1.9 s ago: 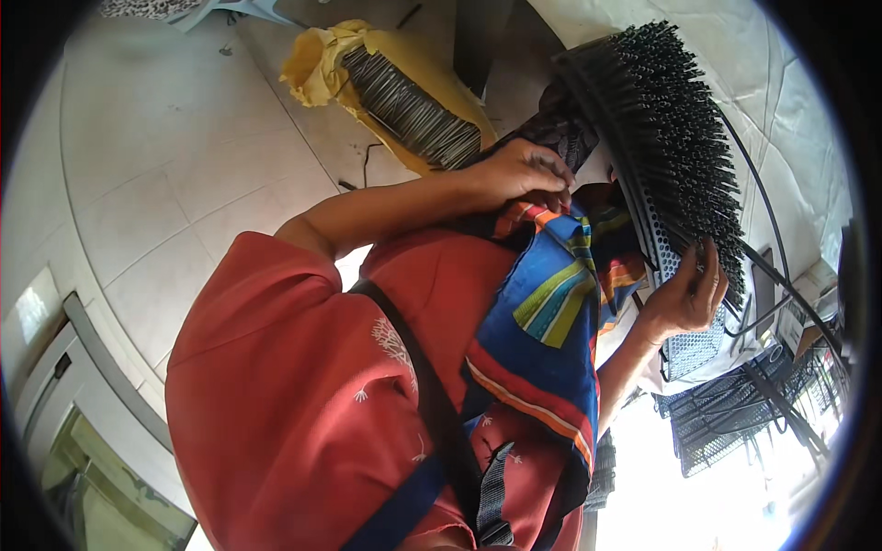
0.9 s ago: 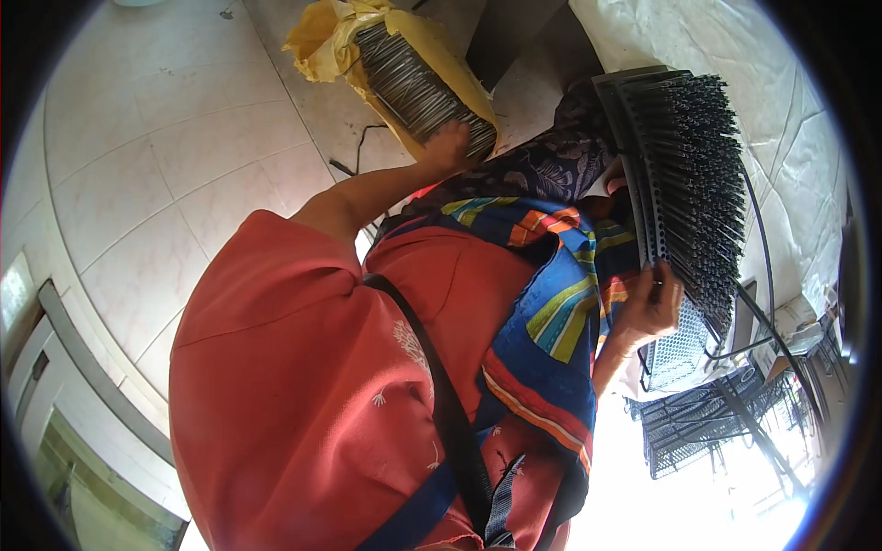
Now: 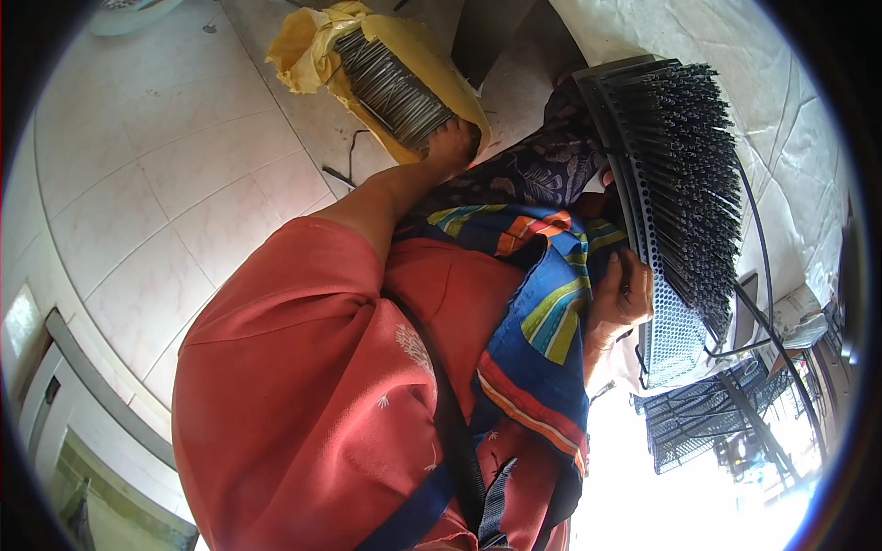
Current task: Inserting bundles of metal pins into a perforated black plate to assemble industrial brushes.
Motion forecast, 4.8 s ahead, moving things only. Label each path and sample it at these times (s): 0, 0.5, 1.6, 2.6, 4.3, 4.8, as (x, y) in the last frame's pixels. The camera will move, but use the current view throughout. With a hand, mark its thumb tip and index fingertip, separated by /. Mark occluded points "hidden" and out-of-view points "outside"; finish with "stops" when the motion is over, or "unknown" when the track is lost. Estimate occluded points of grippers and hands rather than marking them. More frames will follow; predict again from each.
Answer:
bundle of metal pins: hidden hidden (623, 219) (606, 288) hidden (669, 339)
left hand: (463, 151)/(458, 126) (460, 152)/(451, 137) (594, 244)/(621, 223) (597, 301)/(609, 288) outside (645, 373)/(669, 349)
right hand: (619, 257)/(626, 249) (625, 262)/(629, 254) (623, 291)/(666, 279) (681, 483)/(710, 483) unknown

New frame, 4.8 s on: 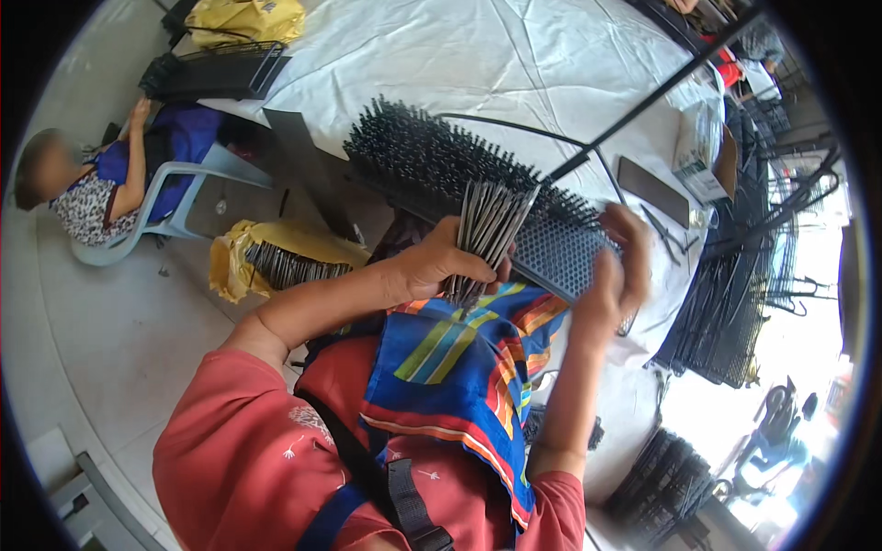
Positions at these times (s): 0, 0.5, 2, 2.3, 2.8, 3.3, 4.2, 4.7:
bundle of metal pins: (485, 241) (477, 298) (474, 277) stops
metal pin: hidden hidden (499, 292) (540, 295) hidden hidden hidden hidden
left hand: (493, 280)/(510, 250) (475, 325)/(504, 306) (471, 303)/(484, 283) (470, 304)/(484, 289) (481, 291)/(491, 281) (482, 308)/(496, 285) (478, 301)/(485, 283) (473, 299)/(479, 284)
right hand: (599, 250)/(612, 210) (524, 258)/(490, 240) (503, 278)/(502, 280) (545, 287)/(547, 287) (474, 312)/(495, 284) (513, 276)/(514, 282) (506, 280)/(505, 283) (507, 283)/(506, 288)

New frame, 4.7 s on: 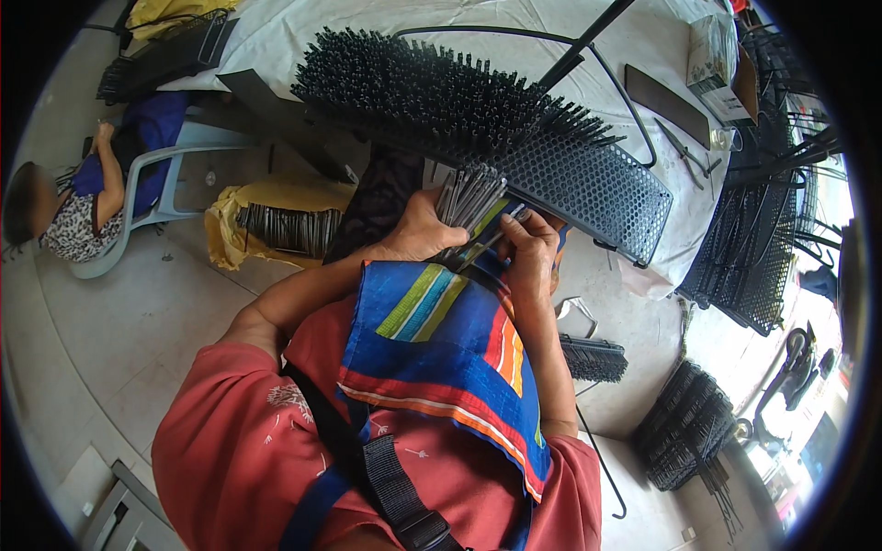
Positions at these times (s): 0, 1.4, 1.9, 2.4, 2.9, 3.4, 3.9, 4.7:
bundle of metal pins: (466, 209) (451, 218) (442, 203) (444, 201) (436, 200) (423, 200) (423, 200) (436, 204)
metal pin: (493, 238) (527, 207) (530, 166) (511, 149) hidden hidden hidden hidden
metal pin: hidden hidden hidden hidden (474, 214) (492, 156) (489, 149) hidden
left hand: (466, 238)/(472, 220) (447, 254)/(464, 231) (453, 237)/(459, 219) (454, 234)/(461, 219) (452, 237)/(463, 217) (433, 233)/(437, 214) (435, 228)/(439, 214) (440, 245)/(454, 218)
right hand: (504, 216)/(504, 221) (559, 198)/(556, 194) (541, 171)/(547, 162) (518, 155)/(523, 144) (484, 193)/(483, 196) (505, 160)/(511, 151) (492, 156)/(498, 144) (457, 196)/(461, 197)

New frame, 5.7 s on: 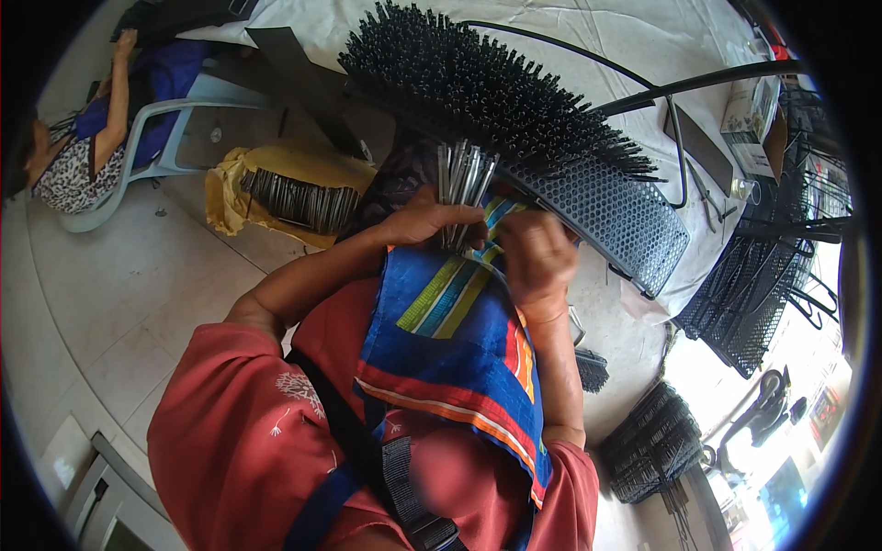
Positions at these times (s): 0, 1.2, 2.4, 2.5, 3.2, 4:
bundle of metal pins: (463, 193) (465, 198) (470, 194) (471, 192) (478, 196) (486, 186)
metal pin: hidden (543, 216) (536, 176) (534, 176) hidden hidden
metal pin: hidden hidden hidden hidden (503, 226) (524, 199)
left hand: (478, 220)/(483, 216) (477, 232)/(480, 220) (477, 233)/(485, 224) (477, 237)/(486, 226) (482, 239)/(492, 227) (479, 240)/(499, 227)
right hand: (512, 231)/(509, 223) (571, 210)/(574, 203) (538, 182)/(549, 171) (533, 189)/(545, 177) (521, 201)/(522, 200) (514, 206)/(516, 218)

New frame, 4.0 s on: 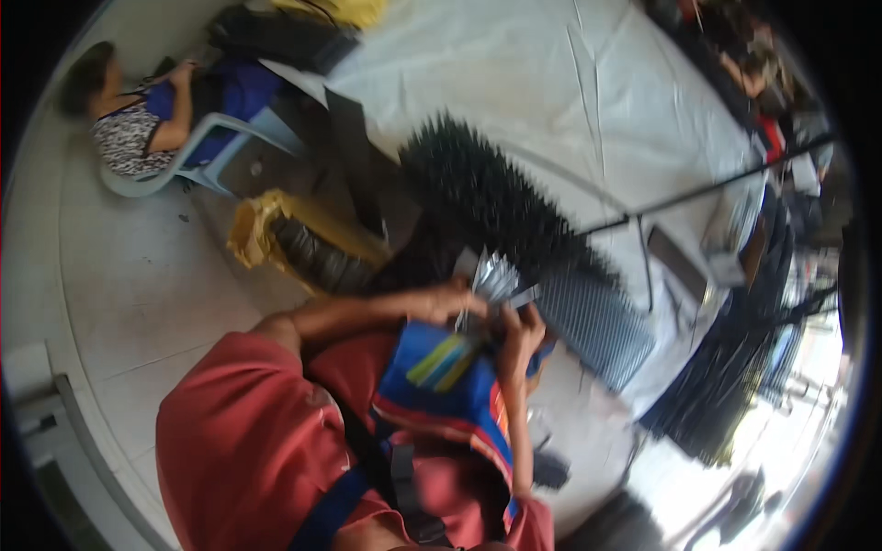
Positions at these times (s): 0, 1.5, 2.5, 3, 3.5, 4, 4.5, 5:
metal pin: (515, 302) (506, 320) (544, 291) hidden hidden hidden hidden hidden
metal pin: hidden hidden hidden hidden (522, 325) (516, 307) (517, 308) (500, 313)
left hand: (473, 329)/(491, 322) (478, 323)/(488, 307) (473, 320)/(479, 313) (474, 325)/(483, 315) (487, 317)/(486, 313) (488, 320)/(495, 311) (484, 323)/(492, 319) (480, 319)/(491, 310)
right hand: (507, 306)/(506, 316) (509, 315)/(510, 316) (567, 293)/(575, 286) (544, 305)/(558, 295) (537, 324)/(541, 326) (494, 331)/(499, 313) (494, 344)/(499, 322) (493, 334)/(498, 314)

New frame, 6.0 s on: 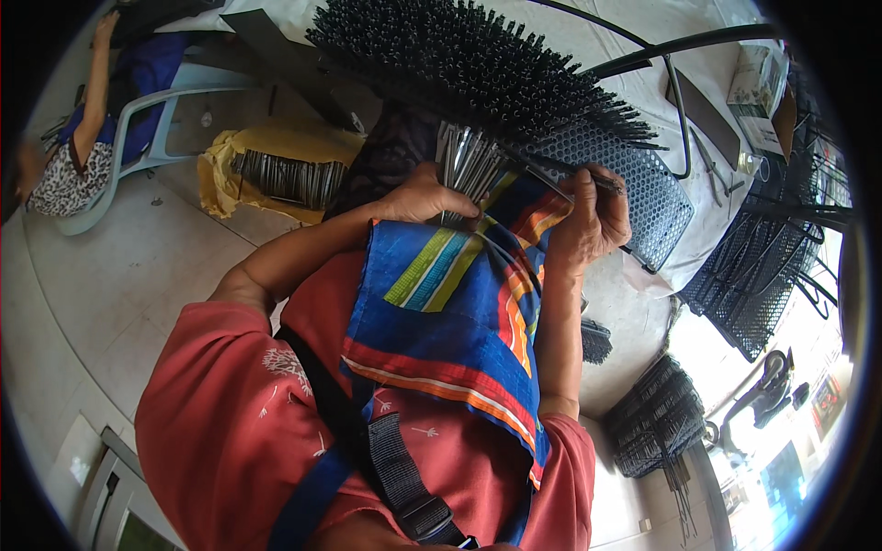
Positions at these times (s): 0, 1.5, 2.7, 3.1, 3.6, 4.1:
perforated black brush plate with pins: (518, 110) (523, 116) (484, 82) stops
bundle of metal pins: (466, 171) (385, 132) (445, 150) (493, 231) (497, 179) (515, 188)
left hand: (474, 211)/(479, 202) (416, 153)/(418, 130) (460, 190)/(477, 163) (482, 274)/(516, 251) (493, 219)/(506, 202) (506, 236)/(522, 217)
right hand: (584, 174)/(587, 169) (655, 226)/(685, 226) (616, 212)/(652, 219) (533, 198)/(507, 175) (594, 208)/(582, 203) (550, 191)/(553, 198)

